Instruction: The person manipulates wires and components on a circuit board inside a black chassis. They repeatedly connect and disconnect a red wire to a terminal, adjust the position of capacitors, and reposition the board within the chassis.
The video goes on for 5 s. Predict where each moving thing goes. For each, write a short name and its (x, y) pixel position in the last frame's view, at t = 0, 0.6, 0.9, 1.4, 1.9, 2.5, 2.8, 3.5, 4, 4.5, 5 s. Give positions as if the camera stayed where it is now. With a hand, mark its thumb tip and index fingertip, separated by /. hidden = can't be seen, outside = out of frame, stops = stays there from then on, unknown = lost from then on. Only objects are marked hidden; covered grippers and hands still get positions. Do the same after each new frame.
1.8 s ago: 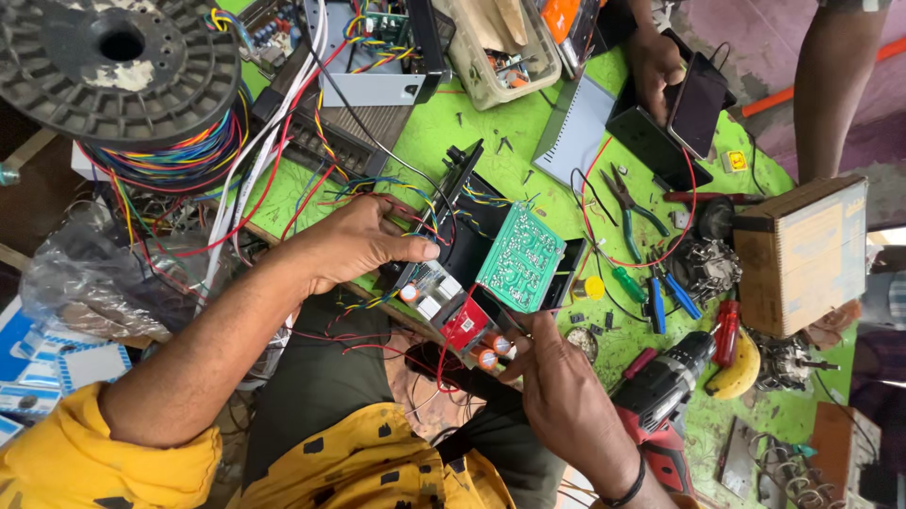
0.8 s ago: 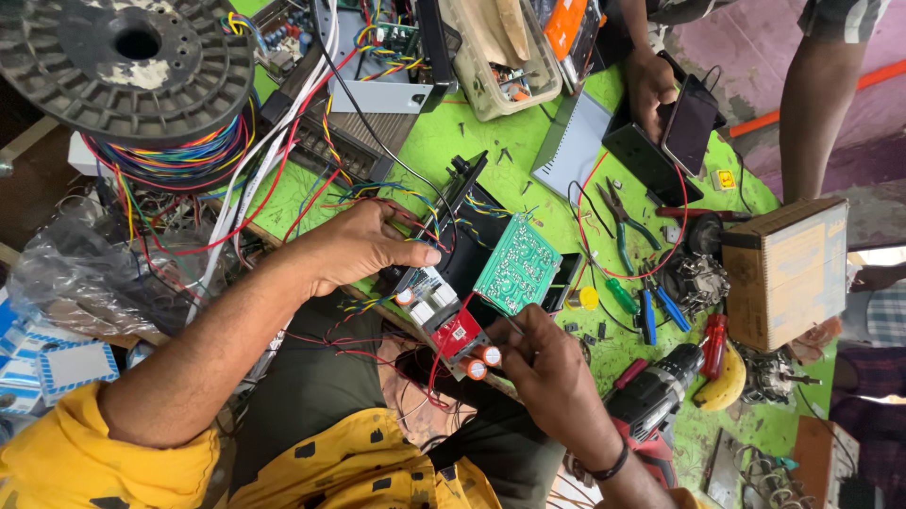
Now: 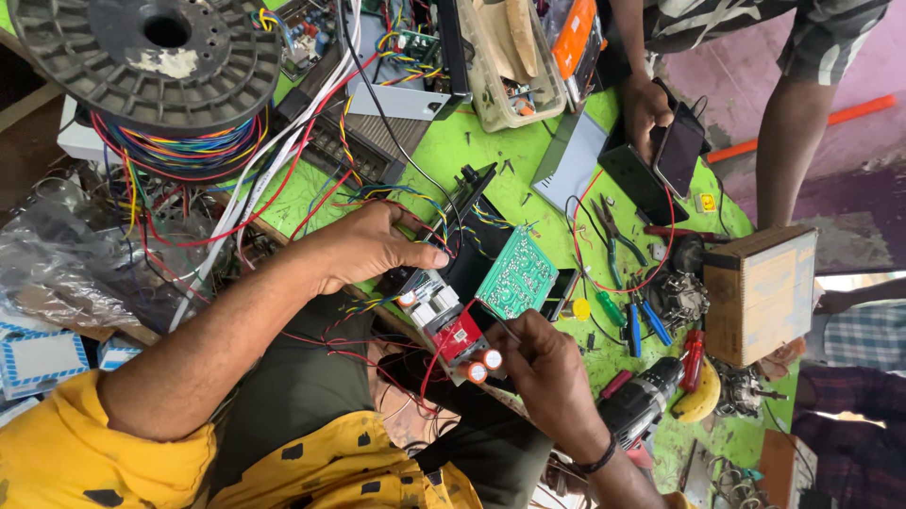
black metal chassis with green circuit board: (494, 271) (494, 272) (490, 274) (487, 273) (488, 280) (484, 282) (475, 282) (481, 281) stops
left hand: (446, 261)/(435, 234) (443, 263)/(428, 237) (434, 265)/(424, 240) (427, 268)/(417, 240) (422, 271)/(414, 236) (406, 277)/(398, 243) (390, 283)/(379, 245) (406, 281)/(401, 249) (412, 279)/(403, 242) stops
right hand: (501, 344)/(508, 348) (512, 360)/(496, 327) (481, 369)/(495, 332) (467, 374)/(468, 325) (468, 377)/(504, 340) (477, 374)/(495, 346) (465, 383)/(493, 350) (472, 377)/(507, 360) (476, 363)/(500, 355) (485, 362)/(508, 352) (484, 365)/(502, 372)

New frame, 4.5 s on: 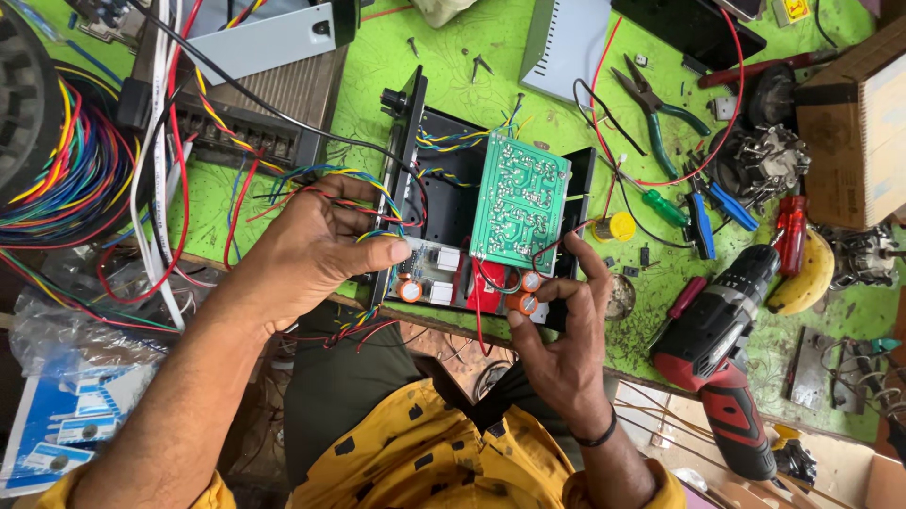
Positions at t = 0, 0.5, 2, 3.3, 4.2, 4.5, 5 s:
circuit board with red heatsink and orange capacitors: (471, 283) (469, 283) (465, 294) (452, 282) (464, 270) (470, 266) (469, 260)
black metal chassis with green circuit board: (488, 218) (488, 217) (488, 225) (467, 221) (484, 211) (493, 210) (496, 198)
left hand: (393, 251)/(379, 200) (391, 253)/(377, 201) (385, 262)/(369, 208) (373, 253)/(367, 216) (400, 236)/(390, 197) (413, 226)/(410, 198) (425, 217)/(416, 184)
right hand: (517, 309)/(540, 293) (518, 312)/(539, 316) (509, 327)/(534, 310) (612, 331)/(627, 317) (668, 250)/(666, 242) (703, 207)/(712, 207) (441, 226)/(434, 219)

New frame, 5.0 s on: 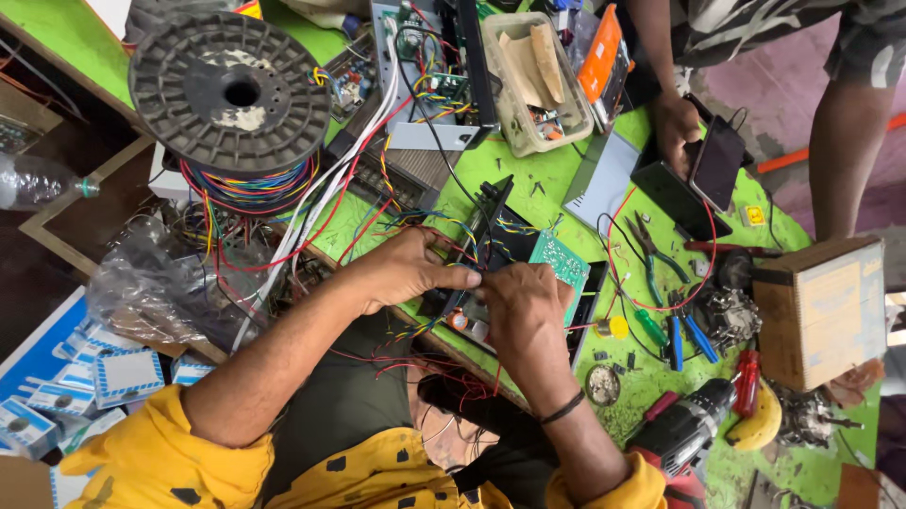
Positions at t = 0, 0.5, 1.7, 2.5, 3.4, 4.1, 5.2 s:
circuit board with red heatsink and orange capacitors: (497, 327) (495, 324) (494, 326) (491, 324) (479, 328) (467, 330) (463, 321)
left hand: (473, 283)/(467, 260) (481, 285)/(473, 259) (482, 288)/(471, 264) (476, 290)/(468, 262) (464, 284)/(456, 263) (427, 279)/(408, 242) (445, 361)/(465, 304)
right hand: (485, 293)/(481, 286) (478, 289)/(484, 289) (478, 293)/(484, 285) (493, 305)/(487, 288) (487, 306)/(477, 293) (670, 421)/(676, 413) (549, 428)/(557, 409)

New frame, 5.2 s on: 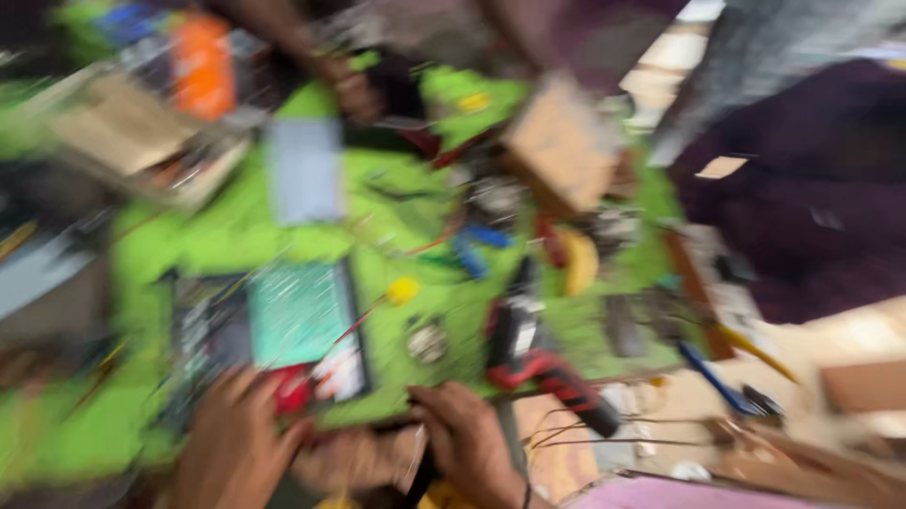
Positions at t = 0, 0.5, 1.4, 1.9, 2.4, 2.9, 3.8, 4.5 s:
circuit board with red heatsink and orange capacitors: (280, 387) (285, 383) (289, 372) (296, 369) (300, 377) (303, 385) (298, 376) (295, 410)
left hand: (303, 428)/(279, 367) (331, 397)/(277, 364) (341, 383)/(273, 355) (346, 383)/(280, 355) (318, 411)/(286, 369) (318, 425)/(289, 392) (321, 410)/(279, 379) (324, 445)/(290, 372)
right hand: (418, 412)/(412, 390) (391, 421)/(389, 406) (362, 394)/(356, 387) (373, 392)/(376, 382) (388, 397)/(395, 391) (395, 412)/(404, 405) (387, 411)/(394, 403) (366, 440)/(365, 430)

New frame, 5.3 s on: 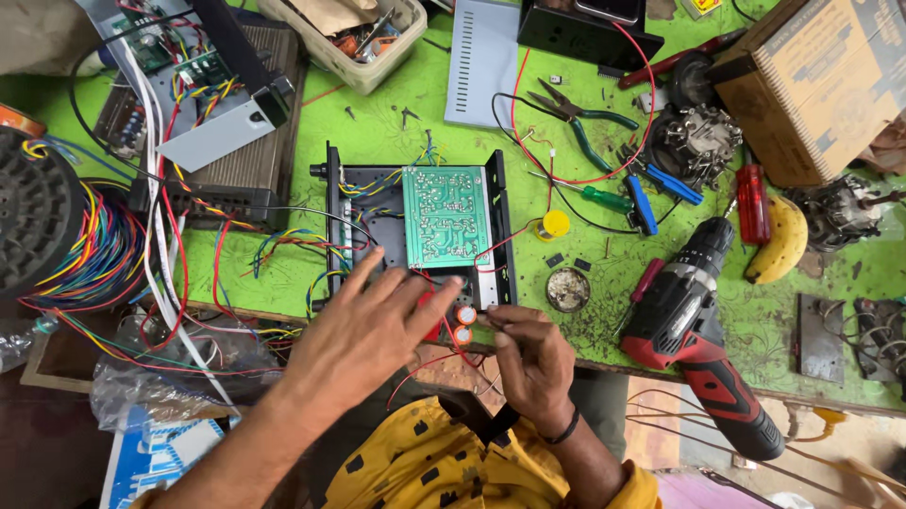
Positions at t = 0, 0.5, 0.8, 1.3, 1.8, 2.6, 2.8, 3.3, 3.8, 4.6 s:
circuit board with red heatsink and orange capacitors: (422, 314) (418, 298) (417, 289) (411, 289) (420, 290) stops
left hand: (408, 322)/(449, 277) (434, 338)/(431, 272) (433, 324)/(421, 262) (435, 321)/(411, 247) (441, 322)/(414, 247) (446, 317)/(414, 248) (445, 321)/(416, 249) (447, 321)/(416, 252) (446, 322)/(415, 253) (439, 328)/(407, 260)
right hand: (501, 330)/(510, 325) (533, 313)/(541, 311) (516, 315)/(523, 306) (479, 310)/(486, 296) (493, 311)/(489, 292) (503, 310)/(493, 292) (498, 307)/(496, 289) (502, 303)/(500, 287) (499, 312)/(483, 287) (480, 333)/(475, 306)

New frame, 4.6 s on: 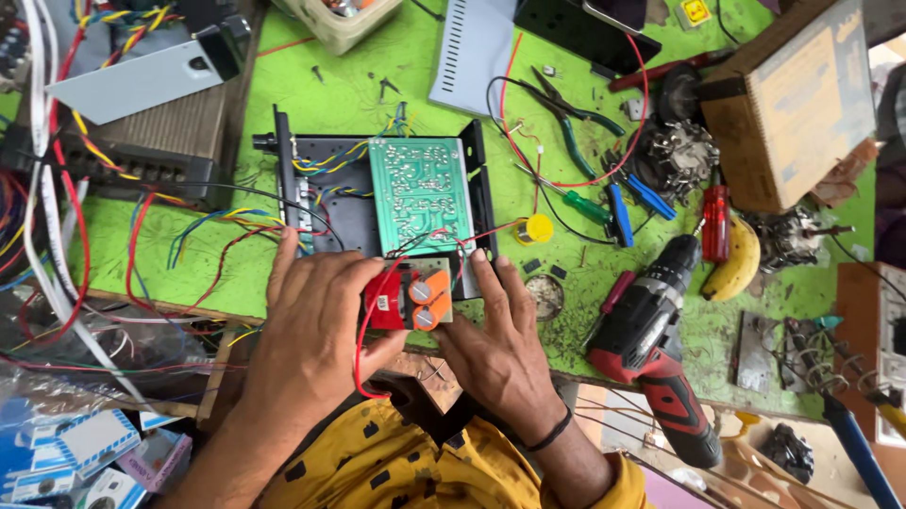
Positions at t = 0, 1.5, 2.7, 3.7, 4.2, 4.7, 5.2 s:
circuit board with red heatsink and orange capacitors: (384, 296) (361, 345) (335, 363) (348, 358) (357, 345) (371, 337) (375, 334)
left hand: (402, 333)/(375, 258) (381, 388)/(358, 316) (350, 412)/(328, 344) (358, 388)/(330, 364) (355, 394)/(360, 389) (402, 371)/(409, 374) (377, 365)/(378, 361)
right hand: (442, 334)/(440, 306) (479, 394)/(472, 386) (413, 371)/(404, 372) (414, 376)/(414, 366) (432, 376)/(416, 367) (466, 373)/(447, 373) (450, 406)/(473, 384)

